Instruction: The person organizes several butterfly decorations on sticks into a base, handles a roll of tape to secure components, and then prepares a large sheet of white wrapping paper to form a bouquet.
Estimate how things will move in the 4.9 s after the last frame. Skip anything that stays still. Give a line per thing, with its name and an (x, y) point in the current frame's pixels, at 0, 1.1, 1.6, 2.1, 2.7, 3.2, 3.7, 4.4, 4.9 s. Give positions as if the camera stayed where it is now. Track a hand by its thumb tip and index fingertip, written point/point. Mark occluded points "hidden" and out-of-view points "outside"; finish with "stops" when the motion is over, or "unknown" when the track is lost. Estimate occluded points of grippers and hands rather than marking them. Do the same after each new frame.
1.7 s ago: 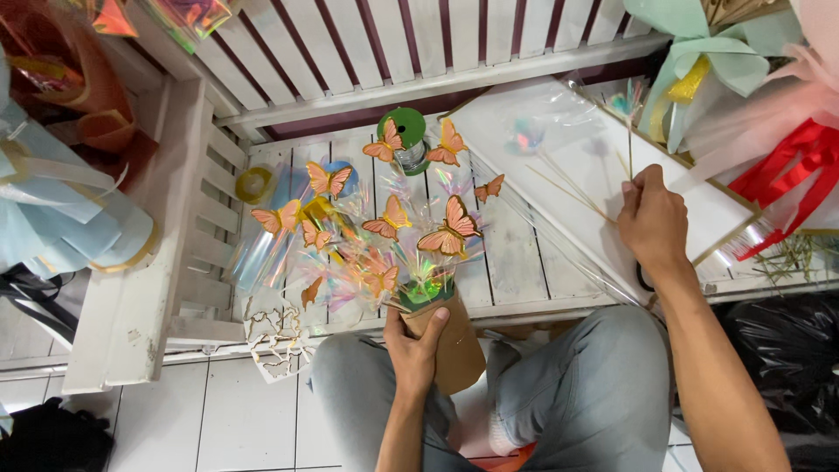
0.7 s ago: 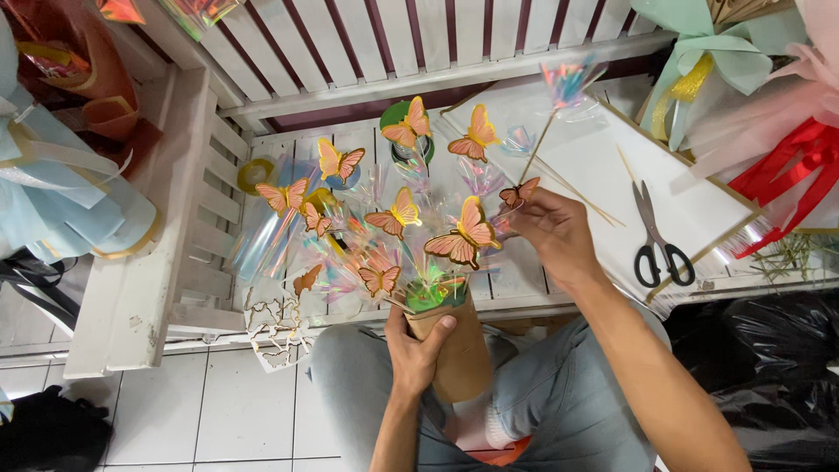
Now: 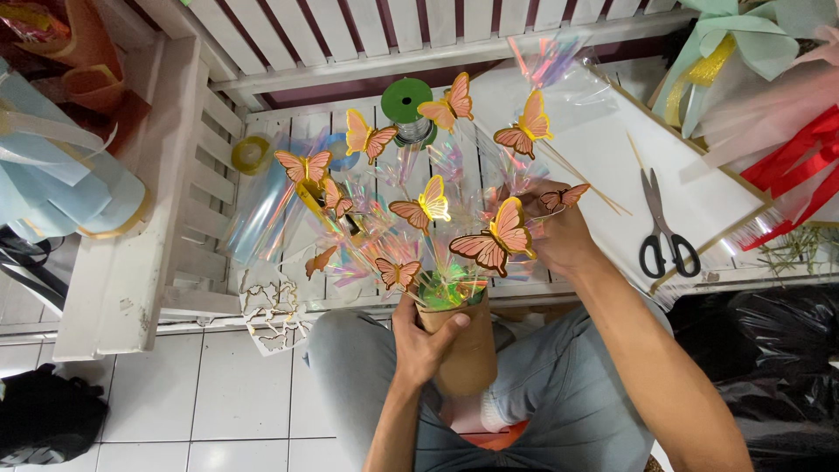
butterfly bouquet in brown base: (443, 260) (455, 260) (459, 264) (460, 269) (456, 269) (458, 267) (429, 247) (436, 256) (445, 259)
iridescent cellophane tuft on a stick: (545, 71) (530, 175) (545, 187) (552, 190) hidden hidden hidden hidden hidden
iridescent cellophane tuft on a stick: (533, 125) (533, 125) (533, 125) (533, 125) (533, 125) (533, 125) (544, 117) (550, 62) (559, 69)
left hand: (466, 319)/(440, 291) (475, 314)/(455, 291) (481, 318)/(460, 296) (484, 320)/(470, 301) (479, 307)/(465, 287) (478, 307)/(471, 289) (453, 302)/(430, 275) (460, 310)/(435, 279) (463, 317)/(444, 288)
right hand: (499, 233)/(504, 204) (513, 253)/(499, 221) (506, 244)/(478, 241) (559, 284)/(509, 252) (575, 181)/(592, 161) (586, 179)/(604, 182) (607, 168)/(622, 161) (525, 224)/(525, 201) (499, 238)/(496, 219)

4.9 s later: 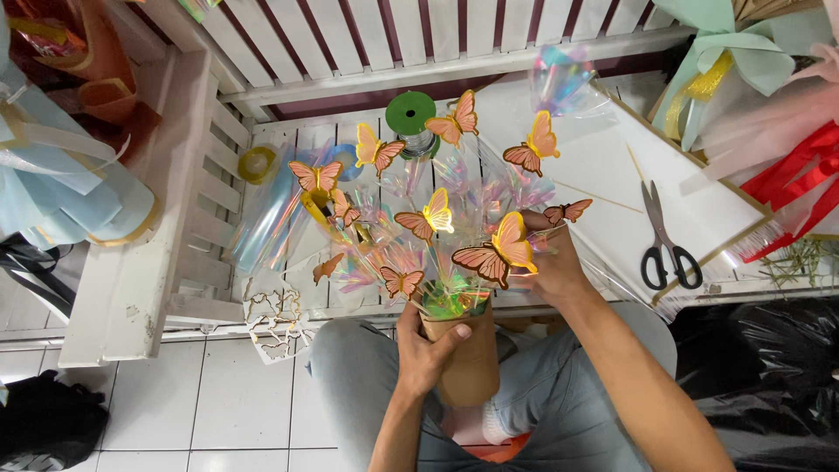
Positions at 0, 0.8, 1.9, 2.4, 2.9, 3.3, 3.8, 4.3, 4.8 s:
iridescent cellophane tuft on a stick: (560, 85) (530, 117) (523, 152) (517, 162) hidden hidden hidden hidden hidden
left hand: (466, 325)/(448, 296) (467, 327)/(448, 302) (478, 334)/(459, 309) (477, 330)/(456, 302) (477, 331)/(457, 304) (473, 330)/(451, 307) (470, 328)/(445, 305) (468, 326)/(442, 299) (470, 326)/(444, 297)
right hand: (502, 247)/(500, 228) (494, 266)/(492, 258) (510, 269)/(507, 240) (515, 282)/(536, 252) (561, 240)/(565, 245) (569, 154)/(564, 165) (580, 164)/(574, 150) (536, 220)/(568, 249) (541, 212)/(548, 238)

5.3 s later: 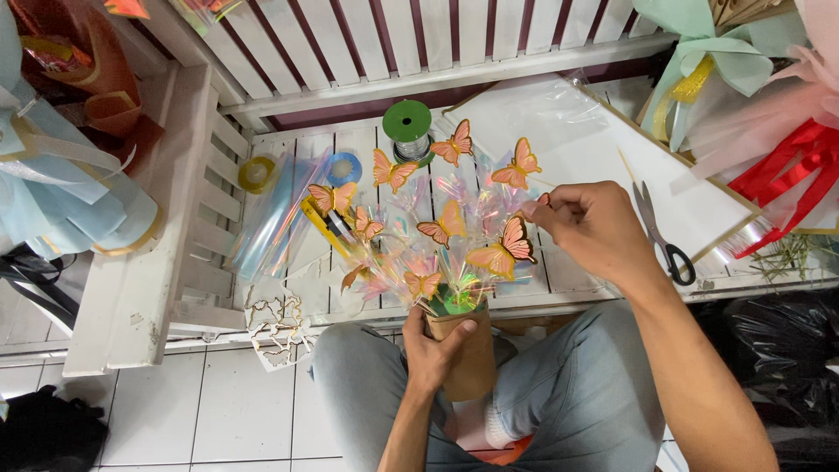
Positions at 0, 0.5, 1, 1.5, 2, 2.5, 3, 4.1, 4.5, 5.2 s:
butterfly bouquet in brown base: (450, 267) (449, 268) (447, 266) (447, 266) (448, 265) (444, 264) (440, 263) (458, 274) (456, 283) (455, 284)
left hand: (470, 322)/(446, 296) (469, 322)/(446, 299) (474, 322)/(444, 293) (472, 323)/(443, 294) (474, 324)/(445, 297) (473, 322)/(442, 291) (466, 318)/(439, 293) (365, 284)/(376, 284) (330, 284)/(335, 271) (360, 254)/(353, 252)
right hand: (522, 205)/(570, 233) (528, 214)/(569, 238) (550, 215)/(545, 212) (535, 219)/(542, 233) (537, 219)/(540, 232) (568, 225)/(568, 195) (540, 269)/(552, 294) (476, 361)/(482, 317) (478, 357)/(480, 311) (476, 356)/(477, 310)

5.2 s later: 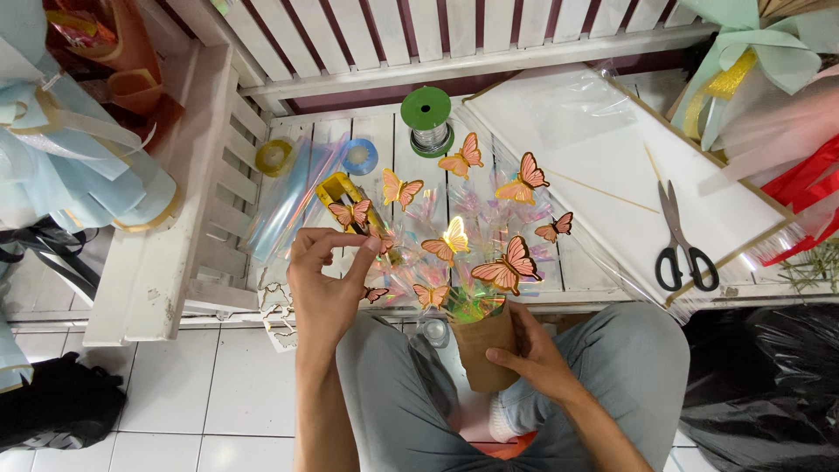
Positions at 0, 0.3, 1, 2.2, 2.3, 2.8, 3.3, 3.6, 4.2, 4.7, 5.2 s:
butterfly bouquet in brown base: (469, 277) (478, 266) (483, 256) (456, 278) (453, 281) (465, 274) (485, 254) (476, 269) (471, 267) (470, 263) (463, 257)
yellow tape dispenser: (350, 210) (350, 210) (350, 210) (323, 226) (307, 234) stops
left hand: (376, 242)/(369, 239) (331, 264)/(337, 271) (382, 293)/(361, 271) (366, 264)/(352, 255) (362, 266)/(342, 261) (449, 274)/(452, 262) (493, 330)/(475, 289) (492, 320)/(479, 301) (487, 320)/(471, 293) (486, 318)/(457, 308) (481, 316)/(460, 287)
right hand: (487, 351)/(490, 304) (492, 346)/(499, 305) (489, 338)/(496, 307) (462, 359)/(468, 306) (461, 358)/(467, 307) (475, 354)/(481, 304) (491, 333)/(500, 291) (501, 328)/(494, 295) (536, 277)/(507, 233) (542, 277)/(521, 275) (534, 275)/(539, 241)

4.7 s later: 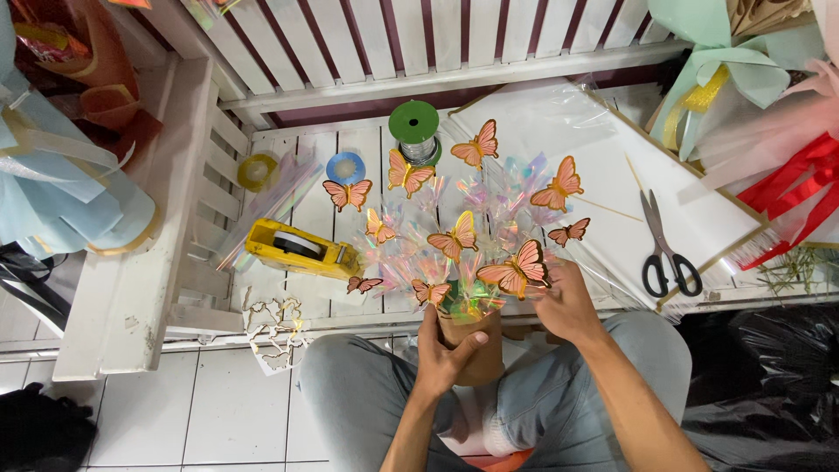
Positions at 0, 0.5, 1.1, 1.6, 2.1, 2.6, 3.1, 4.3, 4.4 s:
butterfly bouquet in brown base: (464, 278) (458, 272) (426, 259) (439, 266) (429, 261) (443, 265) stops
white gold-edged wrapping paper: (608, 185) (608, 185) (608, 185) (608, 185) (608, 185) (608, 185) (608, 185) (616, 167) (605, 162)
clear cellophane scrap: (569, 108) (569, 108) (569, 108) (569, 108) (564, 110) (633, 238) (727, 415) hidden hidden
left hand: (483, 334)/(453, 324) (479, 333)/(456, 303) (453, 322)/(431, 298) (469, 325)/(440, 295) (460, 322)/(432, 290) (468, 323)/(444, 302) (474, 323)/(453, 296) stops
right hand: (537, 291)/(516, 289) (528, 288)/(532, 254) (631, 323)/(655, 297) (662, 305)/(682, 295) (544, 153)/(571, 136) (682, 274)/(688, 268) (644, 232)/(646, 216) (655, 219)/(665, 211) (674, 216)/(684, 208)

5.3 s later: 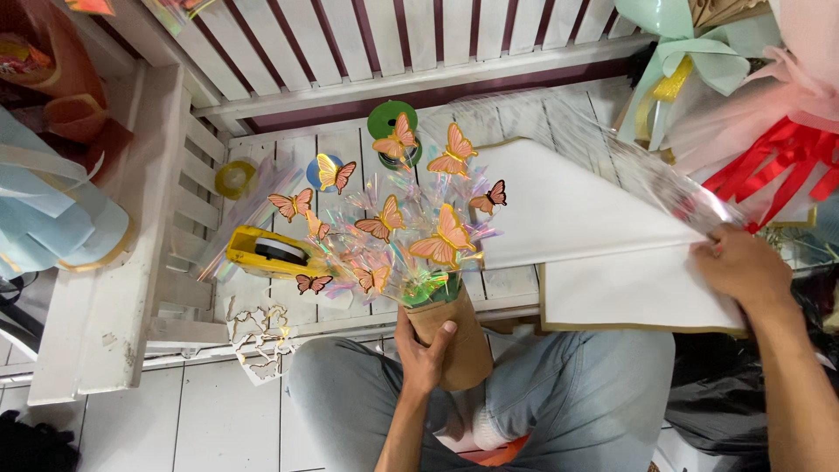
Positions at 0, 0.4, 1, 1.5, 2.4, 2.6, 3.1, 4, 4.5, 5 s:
white gold-edged wrapping paper: (596, 239) (581, 231) (570, 225) (564, 247) (640, 293) (640, 302) (623, 299) (549, 282) (544, 285) (558, 302)
left hand: (449, 321)/(427, 293) (452, 322)/(427, 293) (456, 321)/(434, 295) (455, 293)/(435, 290) (531, 302)/(531, 287) (524, 294)/(539, 294) (553, 296)/(551, 285) (605, 298)/(601, 299) (587, 296)/(568, 314) (587, 302)/(564, 329)
right hand: (699, 247)/(706, 256) (586, 248)/(575, 234) (630, 154)/(635, 160) (607, 227)/(651, 183) (707, 277)/(694, 259) (698, 277)/(687, 261) (669, 305)/(705, 264) (603, 290)/(581, 294) (589, 279)/(576, 297) (583, 302)/(580, 315)

